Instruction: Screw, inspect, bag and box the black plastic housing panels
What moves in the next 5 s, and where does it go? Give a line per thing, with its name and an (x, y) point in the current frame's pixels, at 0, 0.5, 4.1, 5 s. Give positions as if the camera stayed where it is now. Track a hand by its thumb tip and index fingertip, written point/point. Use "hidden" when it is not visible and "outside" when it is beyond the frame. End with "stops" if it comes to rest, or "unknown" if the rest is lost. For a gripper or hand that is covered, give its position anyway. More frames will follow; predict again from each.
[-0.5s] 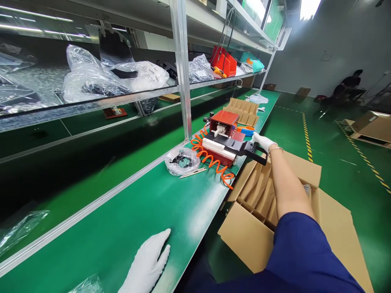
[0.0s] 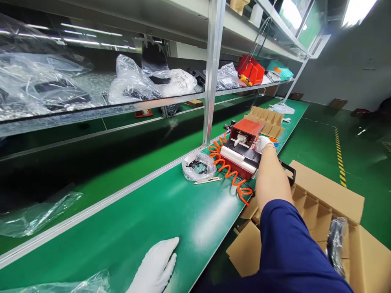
black plastic housing panel: (267, 169) (260, 174) stops
black plastic housing panel: hidden hidden (145, 227) (165, 225)
clear plastic bag: (73, 286) (73, 286) outside (123, 264)
left hand: (173, 256)/(178, 241) (158, 253)/(166, 241) (175, 279)/(174, 280) (132, 191)/(131, 194)

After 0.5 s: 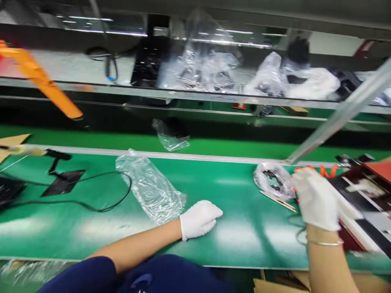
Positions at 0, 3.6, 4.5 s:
black plastic housing panel: hidden (217, 195) (228, 205)
clear plastic bag: (150, 187) (189, 197) (202, 202)
left hand: (212, 218)/(219, 216) (215, 248)/(213, 248) (214, 163)/(211, 164)
right hand: (317, 178)/(308, 169) (238, 229)/(241, 227) (244, 243)/(247, 248)

